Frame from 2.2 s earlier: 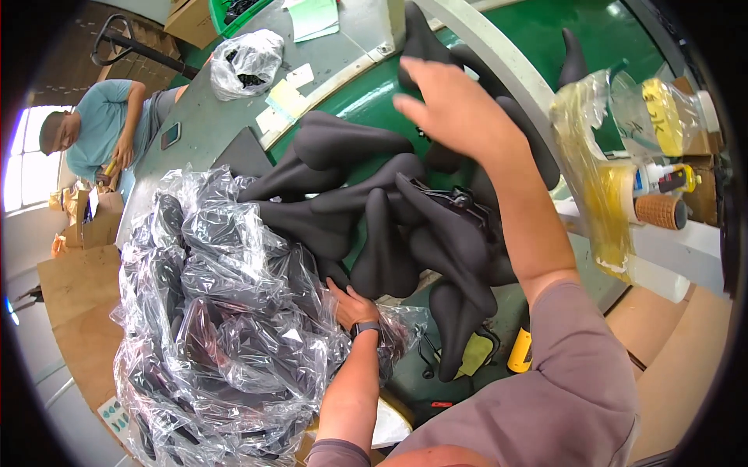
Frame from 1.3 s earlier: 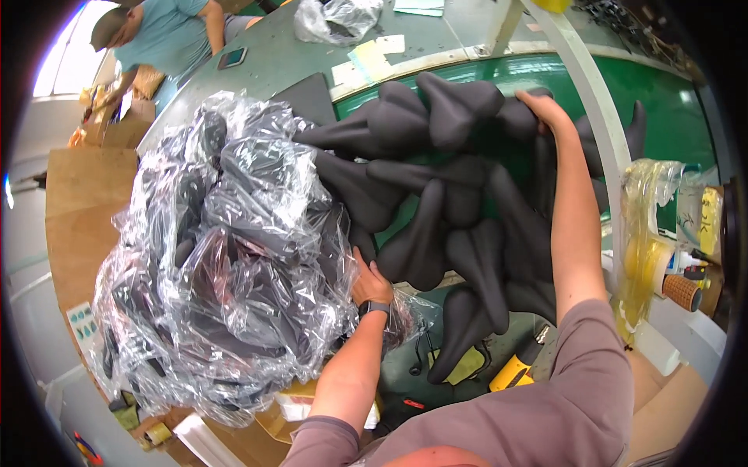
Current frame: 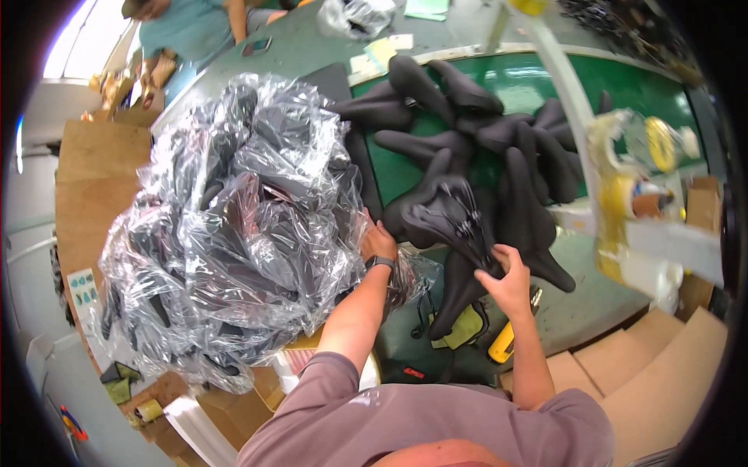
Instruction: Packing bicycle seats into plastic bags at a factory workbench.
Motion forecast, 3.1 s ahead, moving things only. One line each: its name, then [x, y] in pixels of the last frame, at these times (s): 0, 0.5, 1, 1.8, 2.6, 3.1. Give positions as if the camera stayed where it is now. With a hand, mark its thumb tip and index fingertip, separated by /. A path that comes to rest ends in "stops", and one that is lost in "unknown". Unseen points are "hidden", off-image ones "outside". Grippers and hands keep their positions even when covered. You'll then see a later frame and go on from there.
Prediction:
black bicycle seat: [456, 222] [435, 278] [325, 437] [348, 458] [425, 386] [330, 388]
clear plastic bag: hidden [311, 346] [311, 346] [311, 346] [319, 346] [307, 367]
left hand: [378, 221]/[361, 208] [386, 293]/[369, 267] outside [290, 433]/[292, 421] [362, 345]/[360, 342] [331, 367]/[333, 361]
right hand: [479, 271]/[496, 240] [455, 334]/[446, 317] [402, 448]/[376, 466] outside [426, 413]/[439, 397] [353, 405]/[354, 391]

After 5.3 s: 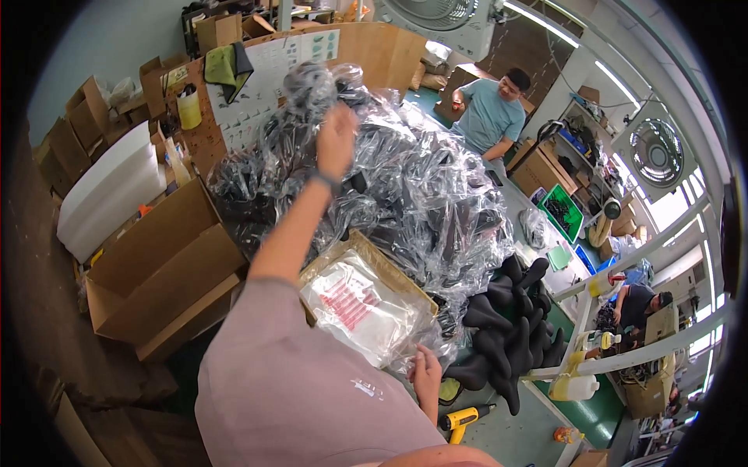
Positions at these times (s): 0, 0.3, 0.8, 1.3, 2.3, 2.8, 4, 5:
black bicycle seat: [470, 374] [470, 374] [482, 362] [476, 364] [474, 344] [459, 358] [441, 350] [453, 338]
left hand: [350, 119]/[351, 121] [422, 354]/[429, 329] [364, 293]/[372, 283] [396, 326]/[402, 302] [481, 273]/[480, 263] [445, 340]/[487, 303] [435, 350]/[460, 310] [355, 305]/[368, 299]
right hand: [419, 353]/[417, 346] [437, 351]/[420, 341] [446, 372]/[453, 372] [448, 374]/[472, 384] [476, 375]/[440, 361] [464, 381]/[420, 372] [457, 373]/[415, 369] [432, 372]/[445, 355]

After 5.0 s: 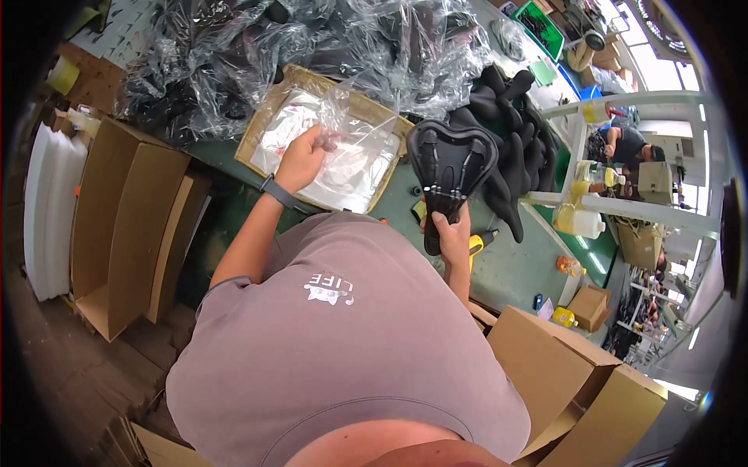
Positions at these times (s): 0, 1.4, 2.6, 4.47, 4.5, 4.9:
black bicycle seat: [450, 169] [220, 73] hidden hidden hidden hidden
black bicycle seat: [488, 169] [488, 169] [484, 172] [486, 220] [478, 221] [427, 200]
clear plastic bag: [333, 140] [227, 74] hidden hidden hidden hidden
clear plastic bag: hidden [333, 149] [333, 149] [326, 148] [324, 147] [317, 149]
left hand: [320, 149]/[333, 137] [258, 83]/[261, 85] [382, 181]/[384, 175] [366, 176]/[360, 174] [367, 177]/[362, 175] [342, 165]/[344, 165]
right hand: [431, 215]/[443, 190] [394, 187]/[399, 151] [500, 191]/[511, 185] [444, 247]/[446, 241] [440, 247]/[443, 244] [413, 226]/[423, 221]

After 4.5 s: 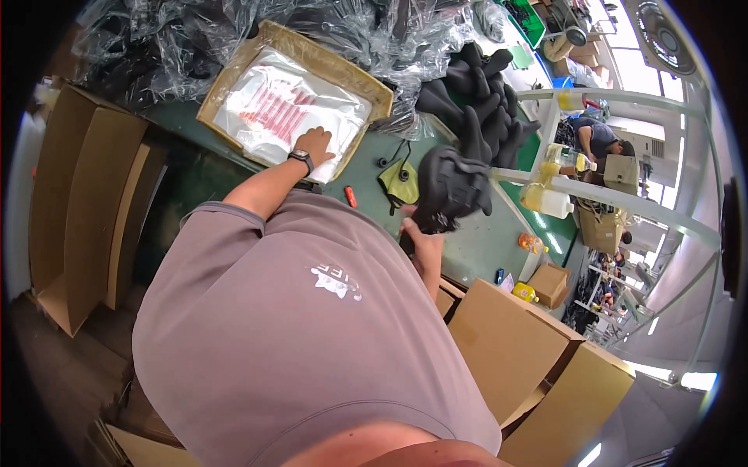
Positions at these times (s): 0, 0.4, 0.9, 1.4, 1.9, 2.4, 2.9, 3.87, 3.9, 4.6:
black bicycle seat: [450, 190] [395, 168] [318, 118] [294, 54] hidden hidden hidden hidden hidden hidden
clear plastic bag: [288, 112] [280, 114] [271, 106] [300, 54] hidden hidden hidden hidden hidden hidden
left hand: [331, 143]/[325, 142] [305, 131]/[306, 131] [323, 151]/[325, 151] [315, 108]/[273, 72] unknown
right hand: [413, 216]/[414, 213] [381, 194]/[391, 189] [333, 152]/[357, 119] [342, 127]/[336, 104] [370, 185]/[376, 164] [354, 193]/[363, 182] [368, 196]/[381, 180] [384, 247]/[395, 238] [386, 243]/[395, 233] [463, 121]/[470, 113]

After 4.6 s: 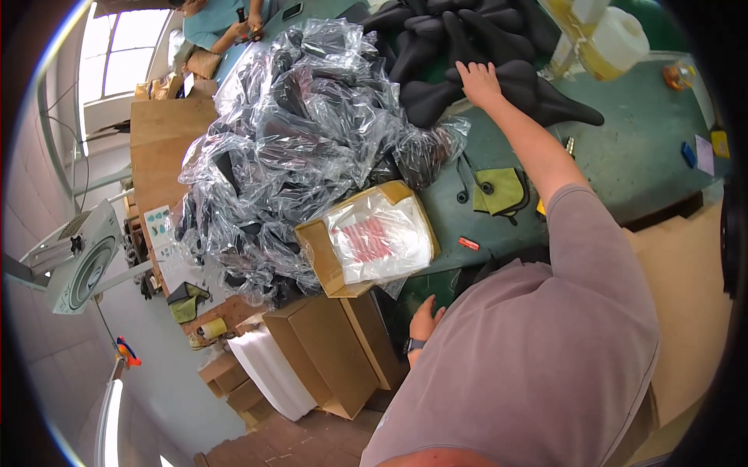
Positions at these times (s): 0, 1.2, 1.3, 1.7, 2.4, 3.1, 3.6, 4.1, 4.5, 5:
black bicycle seat: [505, 82] [474, 219] [483, 213] [481, 236] [480, 228] [452, 223] [413, 225] [386, 240] [410, 245] [436, 251]
green cleaning cloth: [499, 190] [503, 172] [507, 159] [482, 204] [493, 196] [489, 179] [494, 189] [501, 183] stops
left hand: [444, 308]/[432, 294] [470, 255]/[471, 236] [480, 259]/[470, 226] [482, 264]/[469, 232] [478, 269]/[467, 234] [432, 287]/[435, 253] [417, 316]/[409, 273] [395, 325]/[377, 266] [392, 315]/[383, 269] [393, 301]/[399, 265]
right hand: [467, 77]/[461, 62] [515, 168]/[517, 161] [520, 165]/[521, 152] [476, 225]/[478, 215] [478, 213]/[479, 207] [492, 180]/[492, 170] [491, 185]/[493, 171] [382, 271]/[359, 195] [413, 262]/[412, 209] [442, 264]/[449, 224]

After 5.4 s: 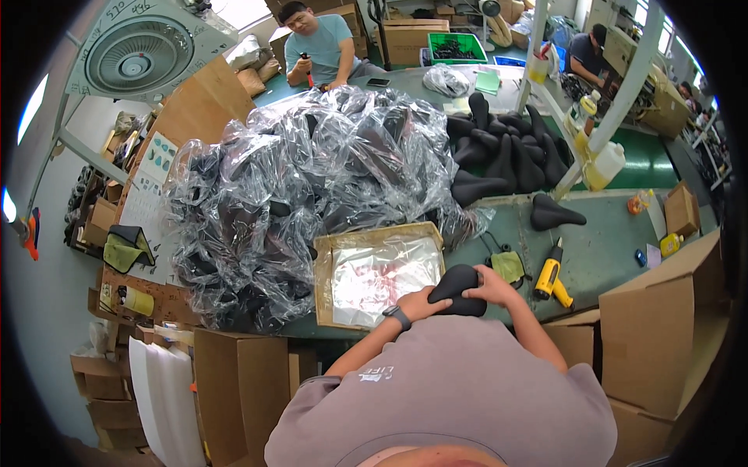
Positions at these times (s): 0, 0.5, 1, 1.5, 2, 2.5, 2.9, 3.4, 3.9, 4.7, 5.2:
black bicycle seat: [456, 292] [488, 299] [499, 287] [497, 289] [497, 295] [497, 290] [492, 293] stops
left hand: [450, 303]/[435, 292] [490, 299]/[476, 289] [501, 287]/[489, 275] [502, 290]/[490, 274] [501, 289]/[491, 275] [502, 287]/[493, 275] [494, 291]/[487, 276] [498, 289]/[491, 278] [494, 291]/[490, 276] [493, 289]/[481, 280] [495, 290]/[485, 275]
right hand: [465, 295]/[470, 271] [499, 301]/[504, 285] [506, 287]/[513, 284] [504, 292]/[508, 287] [503, 297]/[508, 290] [504, 292]/[510, 288] [496, 291]/[506, 286] stops

